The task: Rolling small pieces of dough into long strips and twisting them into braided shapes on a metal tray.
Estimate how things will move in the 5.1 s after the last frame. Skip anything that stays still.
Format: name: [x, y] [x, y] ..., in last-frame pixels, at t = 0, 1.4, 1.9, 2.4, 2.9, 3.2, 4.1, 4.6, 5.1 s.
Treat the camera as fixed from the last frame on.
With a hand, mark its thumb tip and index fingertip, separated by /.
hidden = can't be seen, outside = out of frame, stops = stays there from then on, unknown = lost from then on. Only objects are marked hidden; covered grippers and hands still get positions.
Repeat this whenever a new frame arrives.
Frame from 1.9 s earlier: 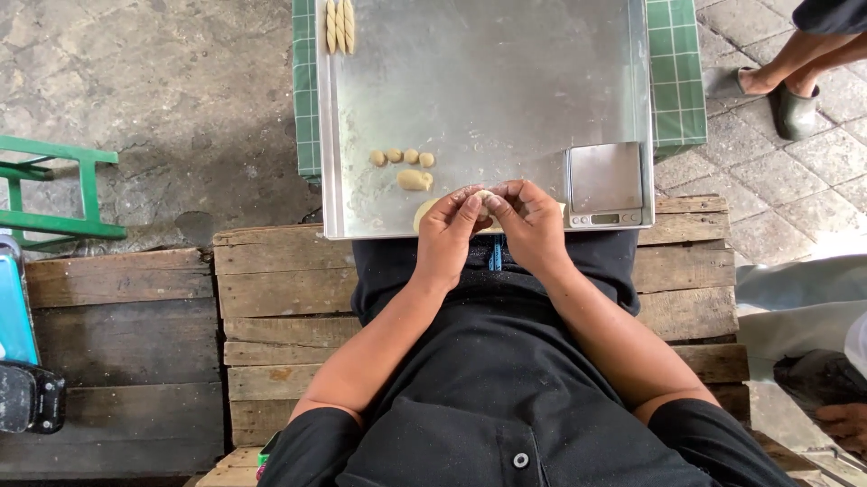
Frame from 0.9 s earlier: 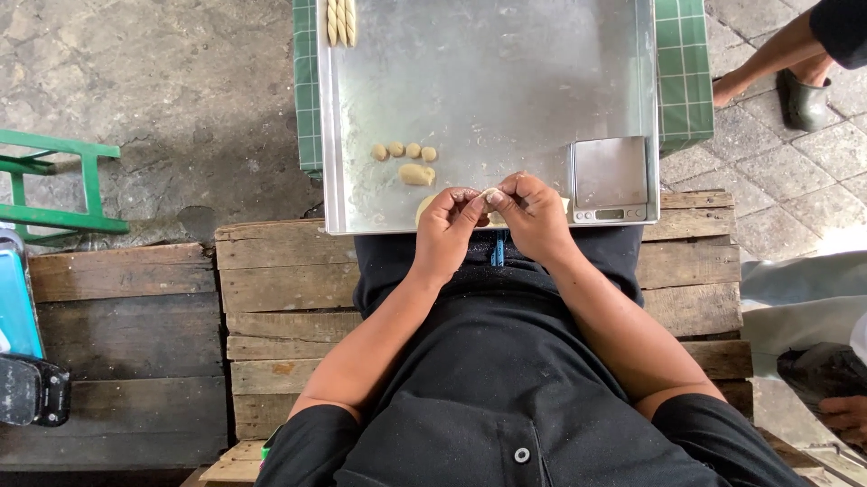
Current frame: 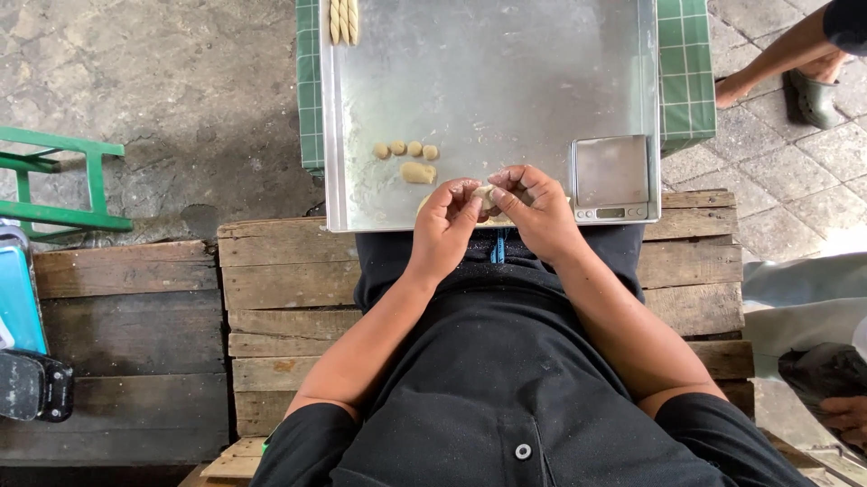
small piece of pale dough: [485, 196] [483, 212] [480, 209] [477, 211] stops
left hand: [477, 198]/[479, 187] [474, 216]/[475, 210] [465, 219]/[463, 193] [478, 220]/[466, 200] [474, 223]/[469, 214] stops
right hand: [494, 192]/[494, 182] [483, 220]/[495, 204] [489, 215]/[495, 208] [491, 211]/[488, 193] [482, 216]/[487, 218] [490, 211]/[483, 207] [484, 217]/[492, 221] [483, 218]/[491, 224] [482, 217]/[495, 229]

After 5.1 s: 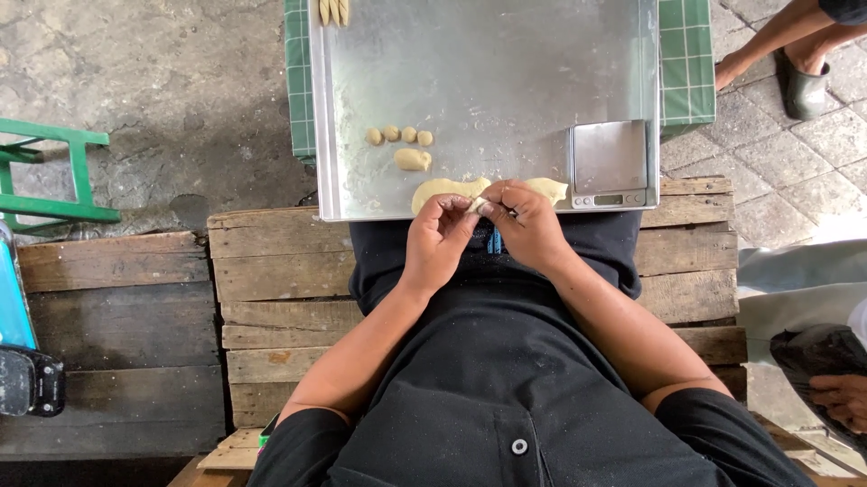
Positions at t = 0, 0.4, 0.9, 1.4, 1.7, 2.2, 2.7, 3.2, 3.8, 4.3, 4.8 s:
left hand: [475, 212]/[465, 205] [483, 213]/[472, 202] [474, 213]/[466, 199] [474, 213]/[468, 204] [474, 212]/[469, 206] [472, 212]/[468, 204] [472, 210]/[465, 200] [472, 210]/[466, 193] [466, 207]/[463, 182] [469, 209]/[464, 185] [472, 210]/[471, 197]
right hand: [479, 205]/[492, 218] [482, 201]/[490, 220] [486, 200]/[488, 195] [487, 199]/[487, 204] [491, 194]/[484, 199] [484, 200]/[489, 206] [478, 203]/[486, 211] [483, 205]/[484, 178] [478, 209]/[481, 184] [484, 204]/[482, 191] [482, 209]/[484, 193]

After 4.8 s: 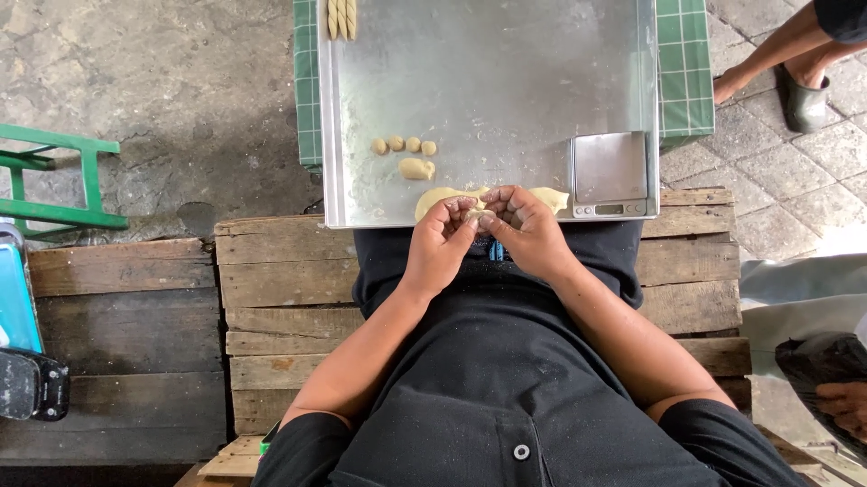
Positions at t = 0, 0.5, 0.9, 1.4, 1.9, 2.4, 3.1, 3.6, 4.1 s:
left hand: [474, 218]/[473, 206] [472, 216]/[473, 204] [472, 217]/[472, 202] [468, 217]/[469, 201] [471, 223]/[475, 212] [473, 219]/[458, 198] [475, 223]/[458, 198] [457, 213]/[455, 205] [468, 215]/[469, 237]

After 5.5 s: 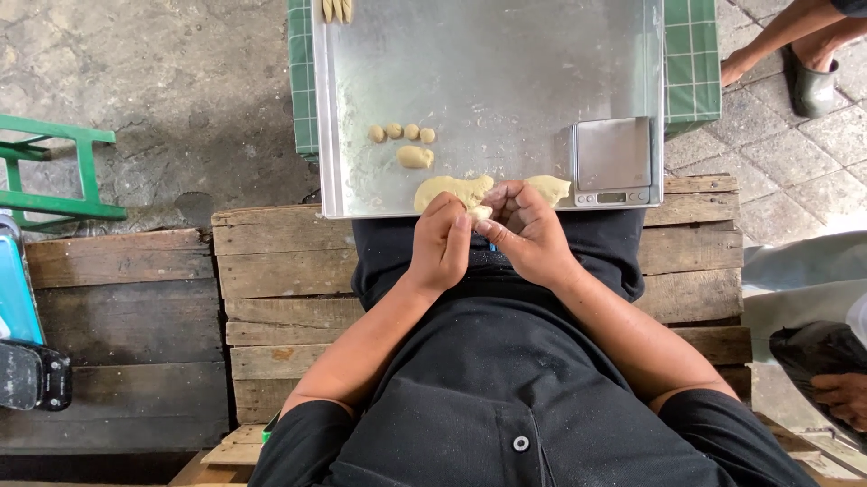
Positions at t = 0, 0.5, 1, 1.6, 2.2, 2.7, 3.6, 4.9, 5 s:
left hand: [463, 215]/[455, 240] [458, 212]/[452, 239] [465, 214]/[456, 238] [471, 220]/[471, 225] [467, 212]/[470, 204] [470, 209]/[465, 188] [477, 209]/[477, 194] stops
right hand: [483, 221]/[485, 201] [479, 221]/[482, 208] [477, 220]/[481, 214] [486, 214]/[491, 212] [479, 217]/[486, 195] [483, 207]/[488, 188] [485, 202]/[492, 201] stops

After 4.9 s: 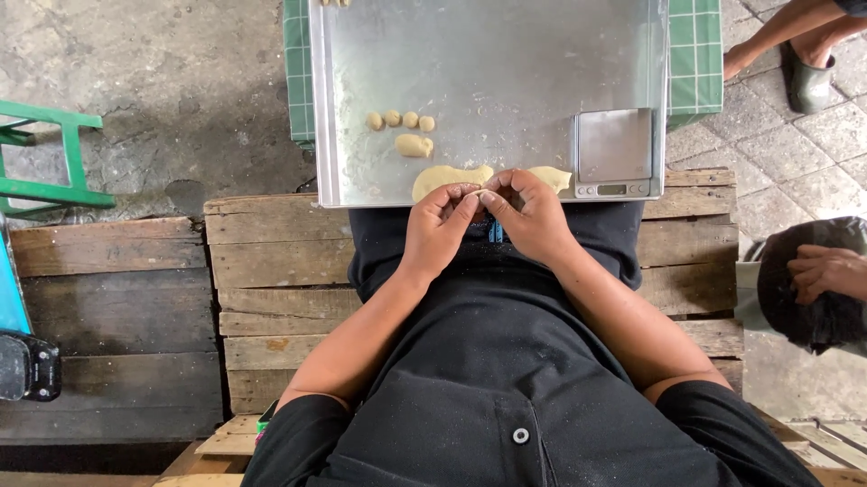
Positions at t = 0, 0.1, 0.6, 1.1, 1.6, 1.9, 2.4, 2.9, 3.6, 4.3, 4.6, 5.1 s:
left hand: [475, 194]/[478, 189] [477, 197]/[480, 190] [473, 197]/[477, 185] [471, 196]/[471, 186] [472, 194]/[462, 177] [469, 191]/[452, 168] [472, 195]/[465, 159] [485, 204]/[482, 182] [478, 199]/[479, 185] [476, 200]/[455, 152] [474, 193]/[462, 174] [477, 197]/[469, 172]
right hand: [482, 192]/[487, 189] [485, 189]/[488, 190] [485, 194]/[484, 187] [486, 196]/[484, 185] [486, 198]/[490, 169] [486, 195]/[490, 183] [485, 203]/[495, 197] [490, 208]/[498, 186] [489, 201]/[497, 187] [489, 196]/[492, 188] [498, 189]/[484, 186] [488, 193]/[485, 184]

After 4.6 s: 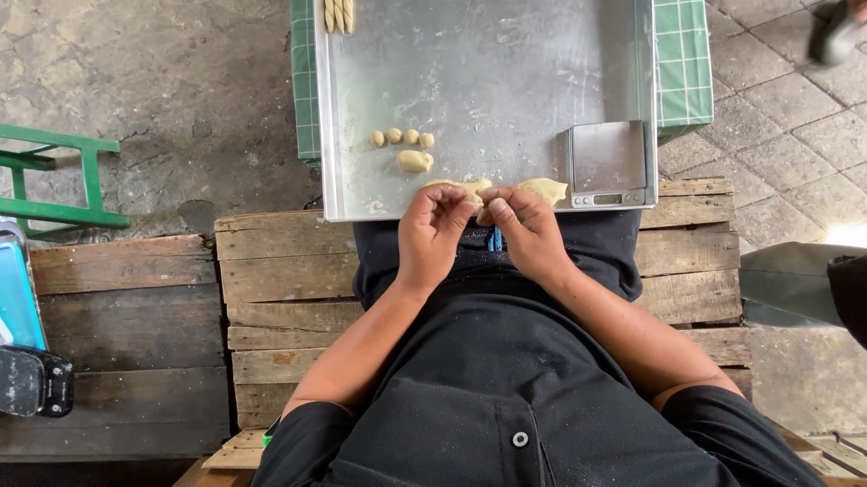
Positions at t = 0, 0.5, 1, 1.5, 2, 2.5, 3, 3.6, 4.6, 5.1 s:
left hand: [470, 204]/[459, 187] [473, 208]/[465, 184] [470, 207]/[455, 174] [473, 208]/[460, 177] [480, 202]/[479, 199] [469, 195]/[466, 178] [484, 195]/[481, 196] [471, 198]/[478, 187] [479, 204]/[471, 187] [480, 200]/[482, 191]
right hand: [493, 200]/[480, 198] [484, 204]/[481, 196] [499, 197]/[489, 187] [483, 205]/[483, 196] [487, 201]/[489, 195] [488, 202]/[486, 183] [492, 198]/[496, 190] stops

